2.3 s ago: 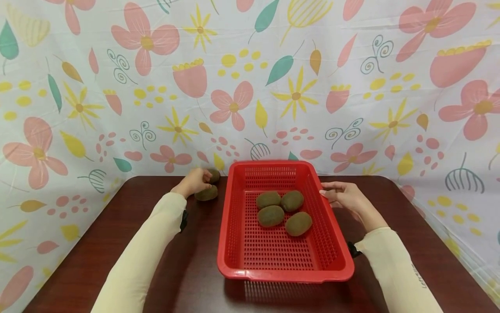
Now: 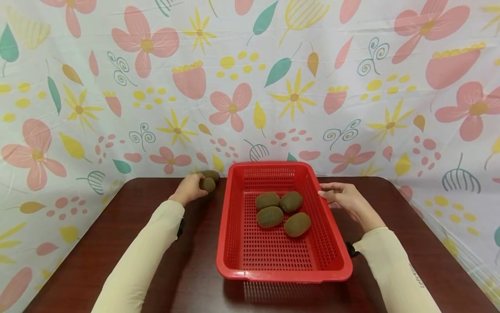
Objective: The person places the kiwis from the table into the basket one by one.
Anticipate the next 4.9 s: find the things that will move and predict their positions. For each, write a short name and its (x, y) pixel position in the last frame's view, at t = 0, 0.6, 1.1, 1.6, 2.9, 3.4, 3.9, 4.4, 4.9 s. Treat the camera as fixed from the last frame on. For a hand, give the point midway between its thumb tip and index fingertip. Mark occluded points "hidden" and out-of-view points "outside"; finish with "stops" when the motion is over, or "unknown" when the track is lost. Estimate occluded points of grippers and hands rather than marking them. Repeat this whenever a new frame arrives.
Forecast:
brown kiwi: (205, 185) (207, 172) (221, 158) (246, 151) (283, 175) (285, 183) (285, 186) stops
left hand: (214, 185) (215, 171) (230, 159) (255, 151) (291, 176) (293, 183) (292, 186) (285, 174) (268, 159)

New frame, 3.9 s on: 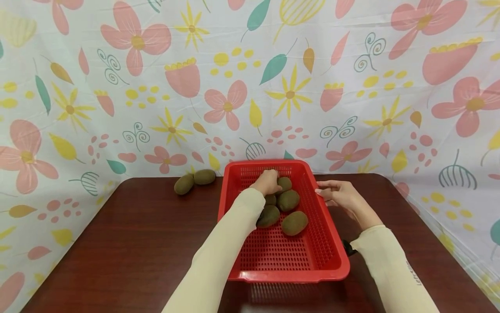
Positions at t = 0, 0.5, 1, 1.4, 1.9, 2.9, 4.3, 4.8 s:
left hand: (288, 184) (282, 173) (264, 157) (244, 154) (209, 166) (190, 178) (193, 185) (191, 183)

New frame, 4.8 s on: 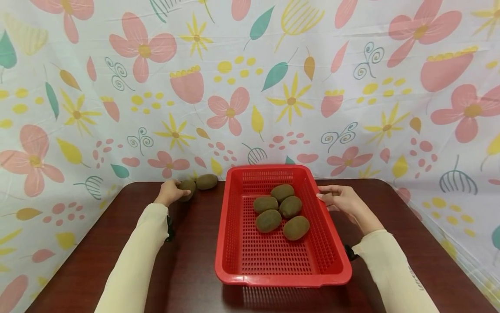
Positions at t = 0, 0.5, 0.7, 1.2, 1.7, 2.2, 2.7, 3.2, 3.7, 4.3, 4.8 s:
brown kiwi: (186, 190) (191, 185) (194, 183) (209, 175) (236, 177) (276, 191) (304, 222) (305, 251) (305, 260) stops
left hand: (193, 187) (198, 182) (202, 179) (218, 173) (245, 173) (287, 190) (312, 222) (315, 248) (311, 254) (310, 251) (304, 222)

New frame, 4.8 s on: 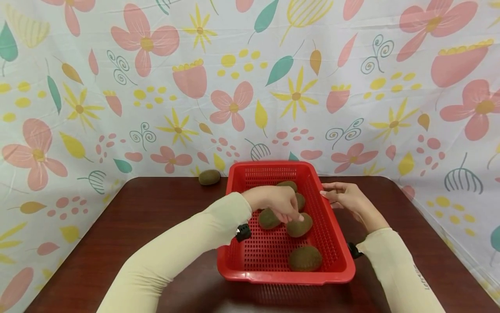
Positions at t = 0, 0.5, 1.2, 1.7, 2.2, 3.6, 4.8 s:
left hand: (308, 219) (273, 176) (221, 162) (215, 165) (216, 173) (219, 182) (223, 172)

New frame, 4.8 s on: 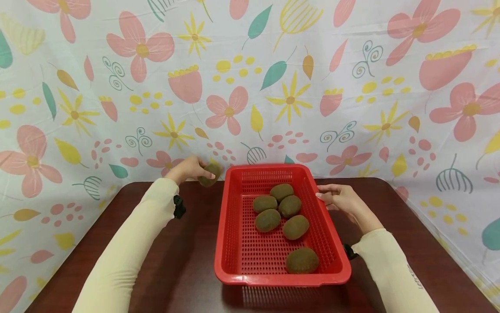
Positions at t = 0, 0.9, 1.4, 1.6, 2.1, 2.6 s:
brown kiwi: (209, 174) (249, 181) (269, 215) (272, 226) (272, 242) (272, 248)
left hand: (219, 176) (260, 181) (281, 209) (284, 224) (285, 240) (287, 242)

